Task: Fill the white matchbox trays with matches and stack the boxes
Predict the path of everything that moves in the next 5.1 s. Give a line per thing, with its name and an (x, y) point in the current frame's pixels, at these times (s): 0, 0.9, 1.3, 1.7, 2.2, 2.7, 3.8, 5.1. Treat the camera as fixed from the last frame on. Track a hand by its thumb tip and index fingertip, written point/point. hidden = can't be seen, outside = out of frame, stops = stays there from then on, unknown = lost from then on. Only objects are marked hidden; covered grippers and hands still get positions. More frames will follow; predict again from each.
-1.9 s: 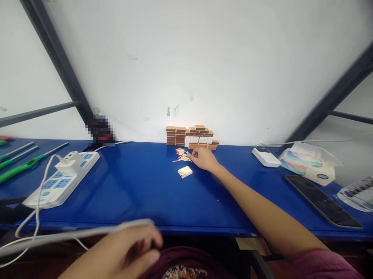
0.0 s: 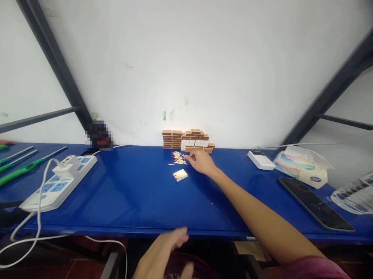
small bunch of matches: (185, 157) (185, 160) (186, 161) (177, 167) (177, 169) (176, 170) (174, 173) hidden
left hand: (181, 237)/(180, 220) (178, 174)/(170, 168) (180, 181)/(176, 174) (174, 175)/(172, 170) (174, 176)/(172, 171) (175, 177)/(171, 172) (172, 179)/(171, 175) (170, 179)/(169, 175)
right hand: (186, 156)/(192, 163) (187, 161)/(189, 162) (190, 159)/(191, 160) (181, 167)/(181, 169) (180, 168)/(181, 170) (179, 170)/(180, 172) (173, 178)/(175, 179) (179, 168)/(179, 170)

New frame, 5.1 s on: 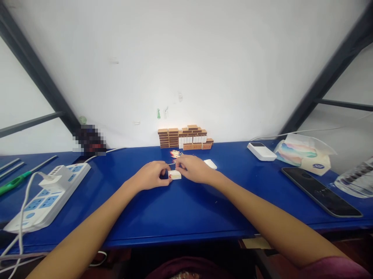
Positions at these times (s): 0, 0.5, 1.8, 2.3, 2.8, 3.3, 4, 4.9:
small bunch of matches: hidden hidden (180, 162) (178, 161) (179, 160) (174, 170) hidden hidden
right hand: (179, 168)/(179, 170) (178, 161)/(180, 162) (183, 163)/(186, 164) (180, 162)/(181, 162) (181, 161)/(184, 163) (178, 169)/(179, 171) (177, 160)/(181, 162) (174, 163)/(176, 165)

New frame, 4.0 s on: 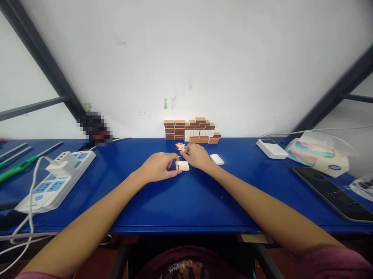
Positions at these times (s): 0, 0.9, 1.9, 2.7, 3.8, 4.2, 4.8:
red-tipped match: hidden hidden (187, 152) (183, 154) (177, 164) (178, 164) hidden
right hand: (182, 152)/(186, 155) (179, 156)/(181, 158) (188, 153)/(191, 152) (186, 152)/(189, 155) (176, 166)/(179, 168) (178, 166)/(179, 167) (190, 150)/(193, 154)

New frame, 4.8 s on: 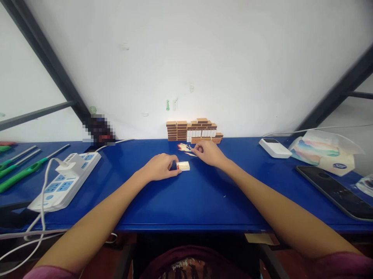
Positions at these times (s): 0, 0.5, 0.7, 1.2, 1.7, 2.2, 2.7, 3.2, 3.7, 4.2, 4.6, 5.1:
red-tipped match: (191, 155) (192, 155) (191, 156) (192, 155) (192, 155) (190, 154) (182, 163) hidden hidden hidden hidden hidden
red-tipped match: hidden hidden hidden hidden hidden hidden hidden (191, 155) (194, 154) (191, 154) (192, 152) (181, 163)
right hand: (192, 150)/(195, 154) (193, 154)/(197, 156) (196, 155)/(198, 157) (196, 151)/(197, 153) (194, 152)/(196, 153) (193, 154)/(195, 156) (186, 162)/(187, 164) (194, 152)/(198, 155) (193, 154)/(197, 155) (193, 152)/(195, 152) (193, 152)/(196, 153) (182, 162)/(184, 164)

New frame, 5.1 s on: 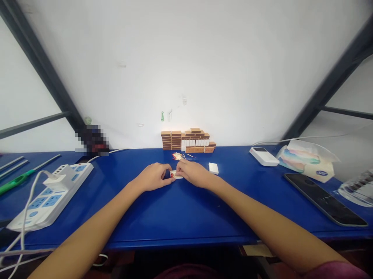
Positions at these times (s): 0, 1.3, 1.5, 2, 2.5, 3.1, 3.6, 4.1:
red-tipped match: hidden (183, 162) (179, 167) (175, 173) hidden hidden hidden hidden
right hand: (177, 172)/(179, 173) (185, 161)/(188, 163) (182, 165)/(185, 167) (176, 173)/(179, 174) (195, 155)/(196, 158) (190, 152)/(189, 158) (188, 156)/(184, 157) (189, 158)/(190, 158)

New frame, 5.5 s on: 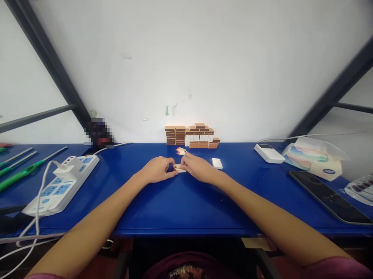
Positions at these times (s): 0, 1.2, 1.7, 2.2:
right hand: (182, 166)/(183, 168) (194, 147)/(195, 150) (216, 141)/(218, 146) (221, 139)/(219, 143)

